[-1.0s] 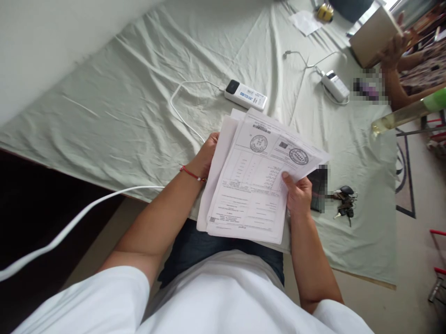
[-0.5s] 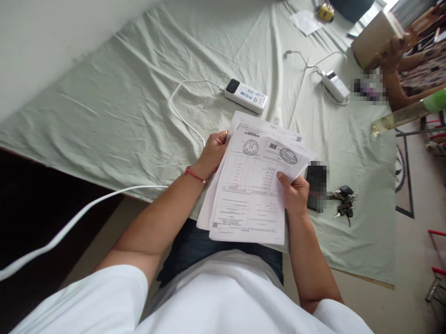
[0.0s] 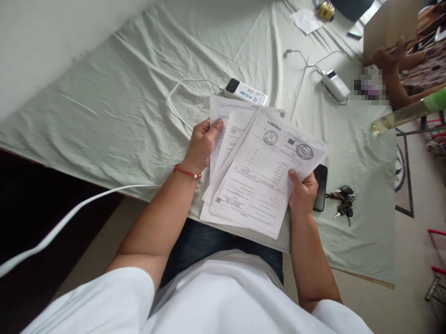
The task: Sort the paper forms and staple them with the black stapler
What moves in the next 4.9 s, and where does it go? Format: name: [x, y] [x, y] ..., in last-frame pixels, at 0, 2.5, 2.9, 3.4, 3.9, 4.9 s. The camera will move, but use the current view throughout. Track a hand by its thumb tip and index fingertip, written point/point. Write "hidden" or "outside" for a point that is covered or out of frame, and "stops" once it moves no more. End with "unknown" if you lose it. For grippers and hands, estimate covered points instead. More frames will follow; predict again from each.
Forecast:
stack of printed paper forms: [258, 170] [252, 183] [251, 183] [251, 183] [253, 180] [256, 182]
left hand: [228, 116]/[227, 125] [235, 141]/[229, 146] [222, 126]/[219, 135] [222, 134]/[220, 138] [216, 125]/[212, 135] unknown
right hand: [290, 170]/[296, 164] [303, 168]/[287, 162] [285, 169]/[283, 165] [287, 169]/[285, 165] [293, 168]/[291, 164] [288, 168]/[284, 166]

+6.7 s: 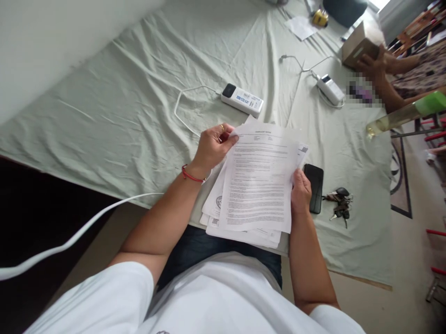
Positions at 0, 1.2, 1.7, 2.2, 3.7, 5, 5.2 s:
stack of printed paper forms: [256, 182] [285, 172] [281, 204] [256, 207] [303, 172] [301, 175] [305, 172]
left hand: [240, 137]/[234, 140] [263, 165]/[251, 144] [260, 154]/[259, 147] [250, 177]/[260, 156] [253, 181]/[252, 162] [249, 200]/[251, 182] [253, 202]/[257, 189]

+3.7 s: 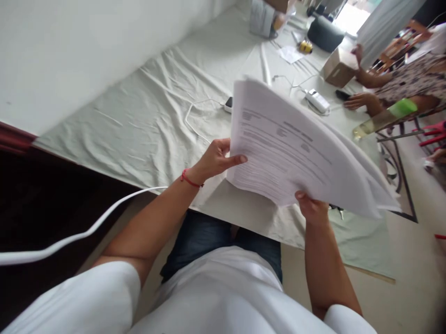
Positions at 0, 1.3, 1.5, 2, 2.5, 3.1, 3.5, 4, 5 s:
stack of printed paper forms: [289, 153] [291, 161] [294, 159] [263, 199] [259, 198] [261, 204] [265, 198] [262, 198] [255, 212]
left hand: [250, 160]/[250, 151] [248, 182]/[250, 171] [252, 183]/[255, 176] [252, 147]/[260, 144] [241, 133]/[256, 150] [243, 139]/[254, 151] [252, 150]/[258, 153] [256, 158]/[259, 165] [259, 155]/[260, 167]

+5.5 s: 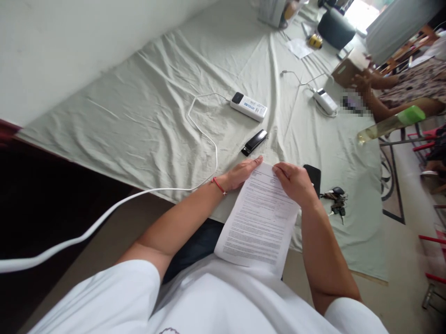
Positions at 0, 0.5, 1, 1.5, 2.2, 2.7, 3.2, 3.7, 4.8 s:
stack of printed paper forms: [260, 217] [256, 217] [252, 208] [250, 208] [250, 208] [247, 211] [256, 197] [258, 168] [261, 168]
left hand: [267, 155]/[260, 173] [252, 167]/[250, 174] [244, 167]/[240, 166] [243, 165]/[243, 164] [242, 165]/[241, 166] [241, 165]/[240, 169] [239, 154]/[236, 164] [242, 126]/[240, 135] [249, 132]/[248, 143]
right hand: [274, 167]/[270, 173] [268, 165]/[267, 173] [260, 158]/[259, 163] [251, 136]/[254, 128] [249, 143]/[250, 131] [253, 139]/[256, 128] [305, 177]/[302, 166] [287, 170]/[279, 168] [288, 171]/[281, 169]

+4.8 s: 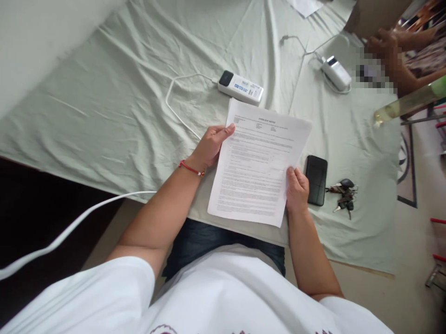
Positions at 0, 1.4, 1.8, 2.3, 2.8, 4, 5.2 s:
stack of printed paper forms: [256, 164] [255, 163] [254, 162] [254, 162] [253, 162] [259, 159] [252, 140]
left hand: [239, 123]/[239, 137] [234, 122]/[241, 129] [233, 123]/[239, 129] [232, 124]/[237, 132] [231, 124]/[235, 131] [244, 132]/[245, 135] [239, 128]/[239, 125]
right hand: [289, 167]/[281, 164] [287, 168]/[280, 164] [287, 168]/[280, 161] [286, 168]/[278, 161] [286, 169]/[278, 161] [291, 168]/[284, 164] [284, 168]/[290, 169]

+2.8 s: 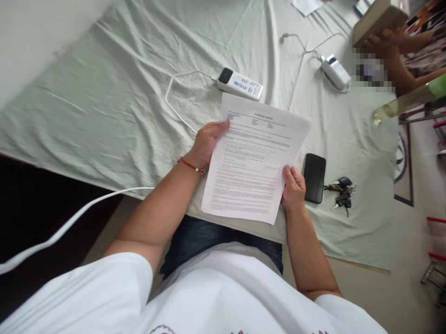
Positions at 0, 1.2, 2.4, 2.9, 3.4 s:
stack of printed paper forms: [252, 160] [258, 156] [252, 137] stops
left hand: [231, 121]/[235, 128] [243, 129]/[244, 132] [238, 125]/[238, 123] [239, 126]/[239, 125] [241, 125]/[240, 127]
right hand: [285, 167]/[277, 159] [290, 166]/[283, 162] [283, 166]/[288, 167] [280, 168]/[283, 176] [289, 167]/[286, 166]

